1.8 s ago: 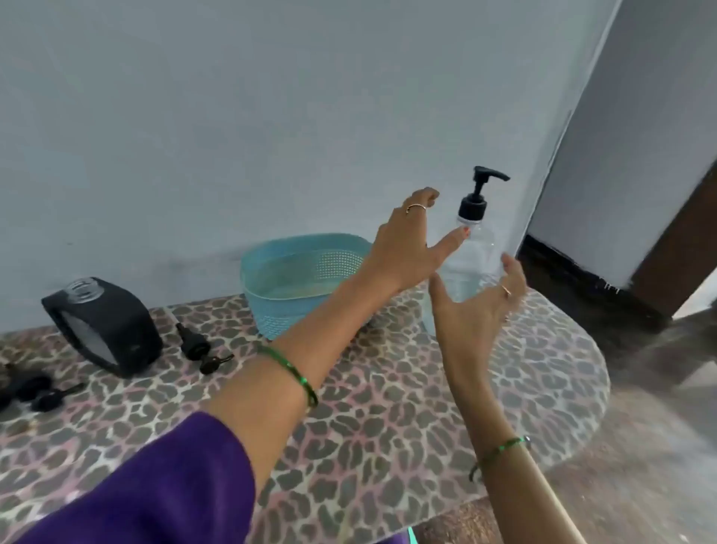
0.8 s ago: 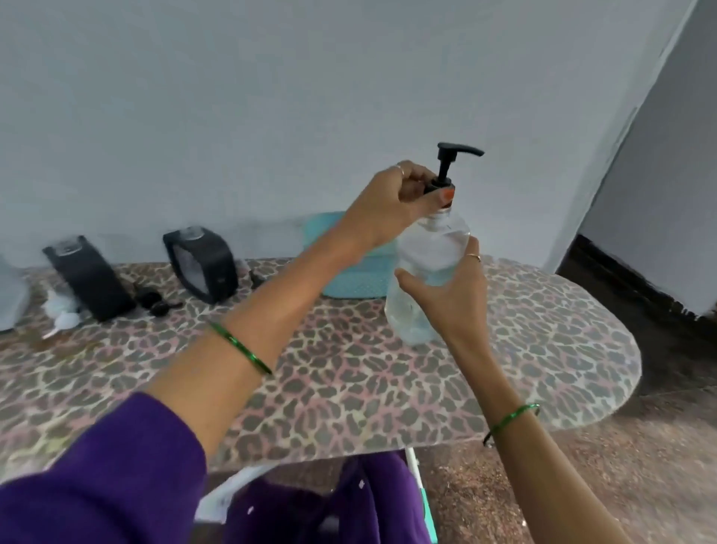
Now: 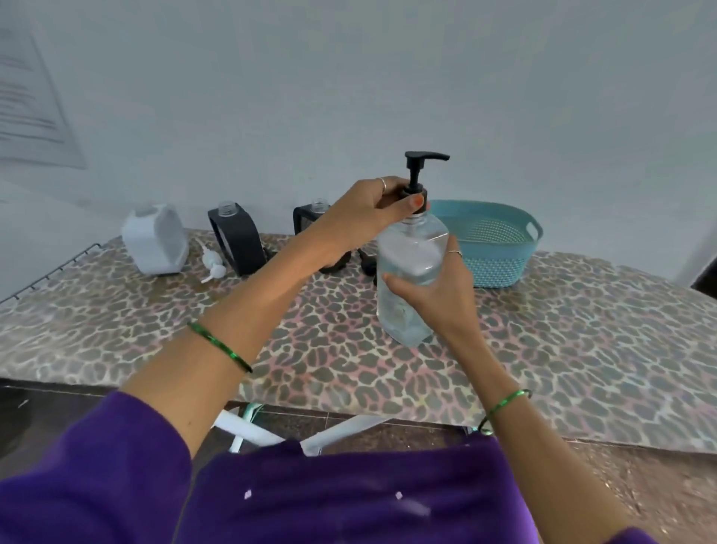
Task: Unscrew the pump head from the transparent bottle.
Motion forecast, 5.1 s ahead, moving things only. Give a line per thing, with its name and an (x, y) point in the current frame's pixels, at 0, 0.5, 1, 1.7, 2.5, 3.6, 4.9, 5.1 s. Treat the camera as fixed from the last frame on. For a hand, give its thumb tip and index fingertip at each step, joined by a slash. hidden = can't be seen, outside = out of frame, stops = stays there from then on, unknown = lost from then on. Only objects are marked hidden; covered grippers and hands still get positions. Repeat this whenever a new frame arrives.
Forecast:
large transparent bottle: (410, 276) (393, 242) (382, 227) (382, 243) (380, 249) stops
black pump head with long tube: (414, 188) (395, 160) (385, 153) (385, 162) (382, 169) (384, 168) (386, 167) (385, 151)
left hand: (422, 199)/(428, 197) (418, 172)/(391, 164) (386, 168)/(397, 161) (392, 180)/(398, 167) (393, 185)/(387, 169) (392, 182)/(392, 166) (399, 181)/(388, 164) (406, 162)/(380, 149)
right hand: (387, 275)/(421, 239) (371, 241)/(402, 210) (362, 227)/(390, 194) (359, 239)/(388, 206) (357, 246)/(385, 213) (358, 248)/(388, 212) stops

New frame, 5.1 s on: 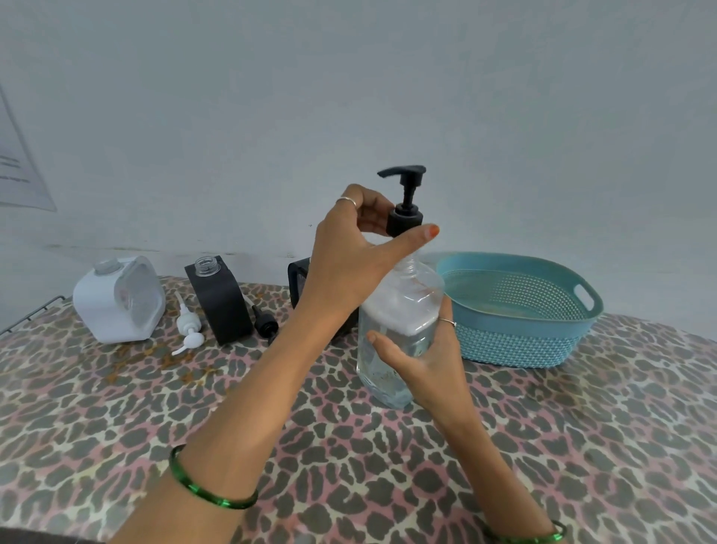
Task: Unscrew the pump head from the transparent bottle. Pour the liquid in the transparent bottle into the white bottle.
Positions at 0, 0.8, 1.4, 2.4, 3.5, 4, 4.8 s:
large transparent bottle: (399, 334) (398, 329) (386, 325) (398, 329) stops
black pump head with long tube: (406, 213) (383, 45) (356, 22) outside (84, 356) stops
white square bottle: (120, 298) (120, 298) (120, 298) (120, 298) (120, 298) (120, 298) (184, 308)
left hand: (434, 227)/(398, 208) (407, 43)/(384, 50) (387, 21)/(358, 31) (31, 280)/(17, 320) (93, 322)/outside (135, 293)/(92, 292) (185, 304)/(153, 278)
right hand: (367, 336)/(411, 284) (369, 341)/(404, 299) (357, 339)/(398, 290) (367, 342)/(412, 280) stops

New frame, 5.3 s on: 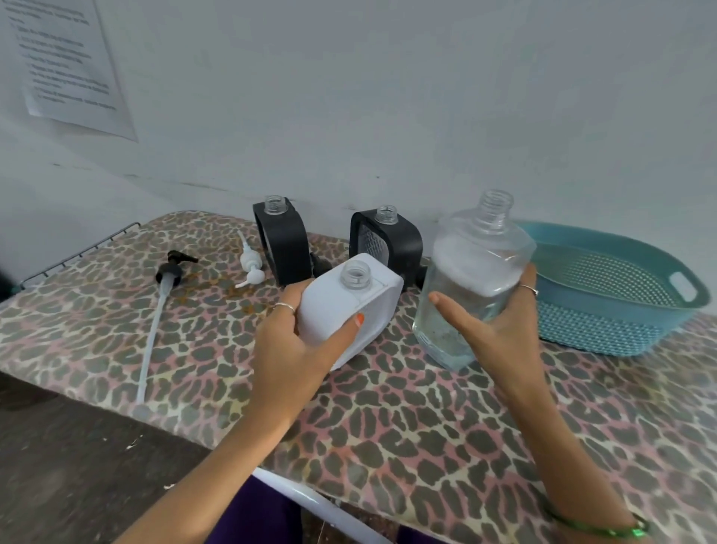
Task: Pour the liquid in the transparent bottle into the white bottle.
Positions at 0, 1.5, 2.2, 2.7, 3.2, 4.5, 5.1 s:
large transparent bottle: (470, 285) (452, 279) (440, 273) (439, 271) (441, 270) (446, 265) (446, 264)
white square bottle: (350, 307) (338, 311) stops
right hand: (430, 297)/(493, 242) (444, 318)/(462, 248) (448, 318)/(456, 240) (449, 313)/(455, 235) (452, 307)/(457, 233) (463, 294)/(456, 223) (470, 291)/(455, 222)

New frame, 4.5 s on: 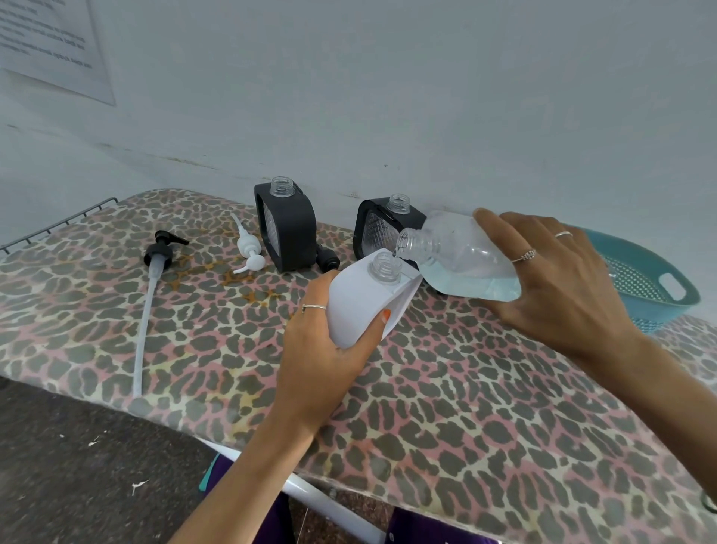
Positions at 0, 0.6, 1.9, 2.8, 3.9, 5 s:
large transparent bottle: (467, 257) (468, 256) (468, 254) (481, 242) (469, 255) (458, 257)
white square bottle: (373, 299) (373, 299) (369, 299) (367, 301) (361, 307) (359, 308)
left hand: (385, 313)/(351, 269) (385, 311)/(351, 267) (383, 309)/(352, 268) (377, 308)/(348, 266) (361, 302)/(343, 265) (348, 291)/(341, 265)
right hand: (481, 287)/(483, 214) (488, 284)/(483, 213) (486, 286)/(483, 209) (493, 276)/(497, 199) (481, 301)/(485, 220) (474, 292)/(467, 220)

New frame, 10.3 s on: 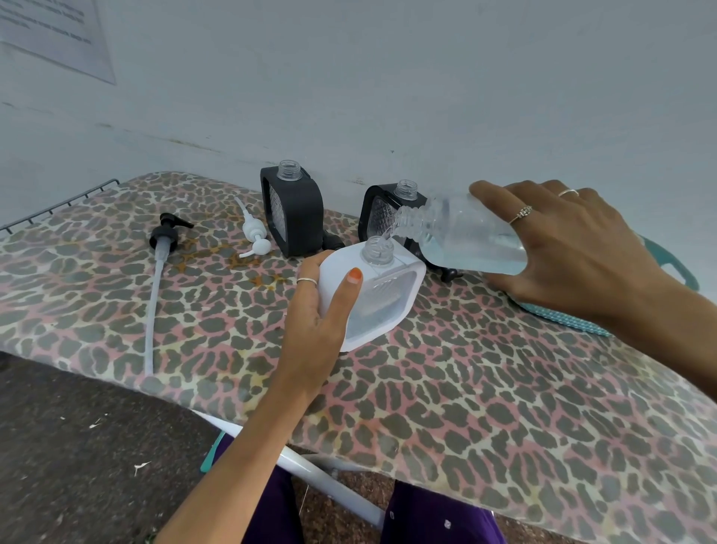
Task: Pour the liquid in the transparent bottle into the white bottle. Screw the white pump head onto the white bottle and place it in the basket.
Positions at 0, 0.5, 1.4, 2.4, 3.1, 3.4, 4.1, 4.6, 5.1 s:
large transparent bottle: (469, 232) (469, 233) (471, 231) (466, 238) (457, 245) (485, 248) (576, 299) (564, 298) (564, 298)
white square bottle: (372, 292) (371, 292) (370, 293) (371, 293) (371, 294) (373, 291) (372, 291) (253, 287) (194, 289)
left hand: (357, 273)/(357, 248) (357, 272)/(353, 247) (357, 273)/(349, 248) (357, 273)/(353, 248) (358, 273)/(354, 250) (376, 283)/(353, 250) (380, 288)/(349, 251) (264, 271)/(225, 246) (203, 280)/(158, 259)
right hand: (489, 268)/(478, 192) (491, 266)/(477, 191) (494, 263)/(480, 187) (487, 270)/(475, 198) (469, 287)/(469, 214) (469, 290)/(503, 221) (545, 291)/(598, 267) (497, 314)/(534, 264) (276, 229)/(250, 212)

